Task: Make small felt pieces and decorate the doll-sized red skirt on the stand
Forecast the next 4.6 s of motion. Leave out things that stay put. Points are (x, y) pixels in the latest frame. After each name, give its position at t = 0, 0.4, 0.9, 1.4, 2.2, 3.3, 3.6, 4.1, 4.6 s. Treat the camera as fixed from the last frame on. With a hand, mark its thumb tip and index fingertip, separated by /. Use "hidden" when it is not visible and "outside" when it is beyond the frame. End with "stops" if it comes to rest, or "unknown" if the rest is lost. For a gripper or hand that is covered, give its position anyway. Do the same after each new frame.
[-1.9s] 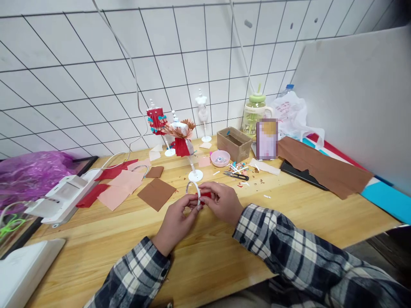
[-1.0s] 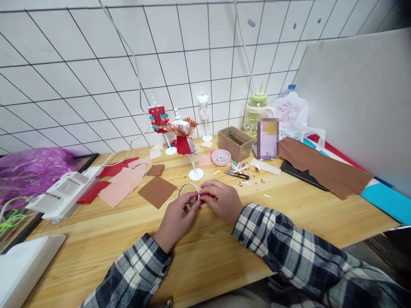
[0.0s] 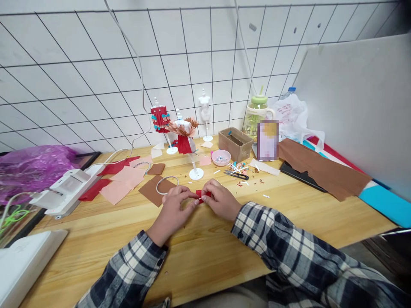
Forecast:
left hand: (199, 199)/(200, 199) (201, 201)/(203, 204) (198, 200)/(205, 197) (198, 199)/(200, 202) (196, 198)/(198, 202) (195, 198)/(200, 198) (196, 200)/(201, 200) (200, 202)/(207, 199) (206, 197)/(208, 192)
right hand: (204, 197)/(203, 199) (207, 192)/(205, 192) (202, 197)/(202, 196) (201, 198)/(199, 199) (199, 200)/(197, 199) (215, 184)/(209, 179) (201, 199)/(201, 197) (206, 198)/(206, 199) (215, 187)/(214, 187)

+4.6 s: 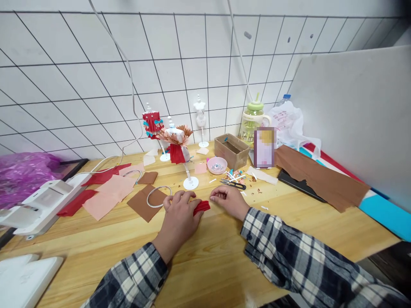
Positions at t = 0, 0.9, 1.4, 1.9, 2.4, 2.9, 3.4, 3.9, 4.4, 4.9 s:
left hand: (200, 211)/(202, 205) (200, 210)/(201, 202) (201, 209)/(202, 211) (202, 210)/(205, 212) (202, 211)/(205, 212) (192, 218)/(199, 216) (189, 210)/(192, 207) (191, 212)/(194, 204) (191, 211)/(192, 213) (196, 216)/(197, 205)
right hand: (210, 198)/(209, 199) (206, 206)/(205, 206) (205, 208)/(204, 208) (209, 208)/(205, 207) (212, 207)/(204, 208) (215, 204)/(208, 206) (201, 214)/(198, 203) (205, 209)/(202, 208) (201, 217)/(198, 199) (204, 211)/(201, 205)

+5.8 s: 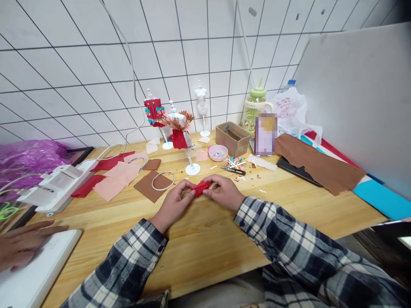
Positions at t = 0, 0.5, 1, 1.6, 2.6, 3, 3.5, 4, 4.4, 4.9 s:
red pleated fabric piece: (201, 187) (200, 192) (199, 192) (198, 196) (201, 194) (201, 192) (202, 195) (201, 192) (198, 192) (195, 193)
left hand: (195, 191)/(195, 191) (198, 195)/(200, 184) (192, 188)/(193, 187) (191, 188)/(192, 187) (196, 191)/(196, 192) (197, 193)/(198, 193) (197, 199)/(199, 187) (191, 192)/(194, 187) (191, 188)/(192, 187) (189, 187)/(191, 186)
right hand: (204, 192)/(202, 183) (204, 196)/(202, 194) (201, 197)/(199, 191) (203, 192)/(199, 191) (203, 194)/(201, 193) (203, 195)/(201, 194) (206, 189)/(201, 188) (209, 184)/(205, 185) (207, 187)/(204, 185) (208, 187)/(203, 183)

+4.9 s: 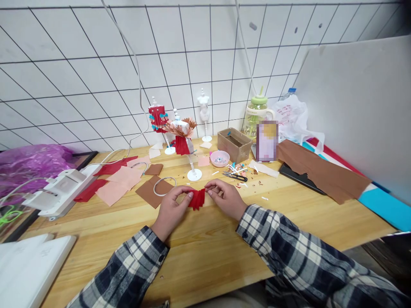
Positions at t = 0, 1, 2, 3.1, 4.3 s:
red pleated fabric piece: (197, 198) (201, 197) (197, 205) (200, 207) (201, 203)
left hand: (191, 193)/(193, 192) (201, 201)/(201, 197) (200, 206)/(201, 201) (200, 210)/(198, 207) (200, 205)/(198, 197)
right hand: (210, 193)/(205, 188) (204, 200)/(205, 194) (204, 206)/(202, 194) (207, 208)/(206, 204) (210, 201)/(209, 203)

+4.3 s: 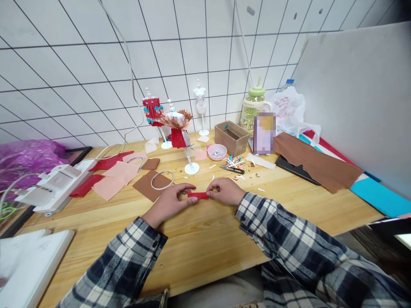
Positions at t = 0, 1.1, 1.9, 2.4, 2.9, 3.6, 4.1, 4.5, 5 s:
thin white tape roll: (162, 181) (164, 180) (181, 176) (189, 186) (184, 186) (184, 187) (168, 183) (156, 181) (156, 181)
left hand: (198, 198)/(196, 190) (167, 184)/(169, 181) (182, 186)/(181, 184) (197, 198)/(199, 194) (195, 196)/(196, 191) (179, 186)/(181, 186) (175, 182)/(177, 179) (197, 196)/(199, 196) (192, 190)/(196, 190)
right hand: (207, 194)/(207, 195) (214, 186)/(208, 185) (205, 182)/(203, 169) (200, 191)/(198, 184) (201, 191)/(198, 180) (200, 193)/(199, 196) (204, 189)/(203, 191) (202, 193)/(202, 194) (201, 190)/(199, 188)

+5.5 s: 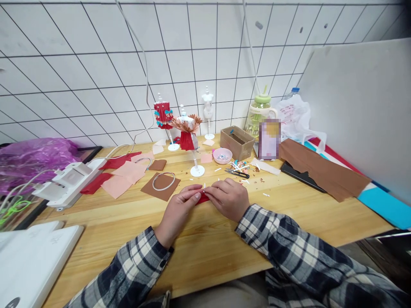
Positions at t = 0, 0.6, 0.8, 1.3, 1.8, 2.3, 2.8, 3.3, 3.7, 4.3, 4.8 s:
short white tape strip: (204, 187) (200, 193) (199, 195) (204, 193) (208, 190) (214, 182) (218, 175) stops
left hand: (201, 194)/(206, 192) (201, 194)/(200, 196) (198, 194)/(198, 196) (200, 195)/(200, 198) (201, 197)/(202, 198) (199, 198)/(202, 198) (200, 198)/(203, 198) (208, 203)/(203, 186) (205, 198)/(203, 196) (202, 199)/(205, 202) (202, 200)/(209, 197)
right hand: (208, 195)/(204, 192) (204, 196)/(201, 195) (203, 199)/(198, 196) (205, 195)/(201, 193) (213, 185)/(212, 186) (214, 186)/(210, 183) (207, 197)/(207, 197) (211, 197)/(212, 168) (211, 196)/(207, 173) (211, 193)/(207, 196) (210, 194)/(207, 196)

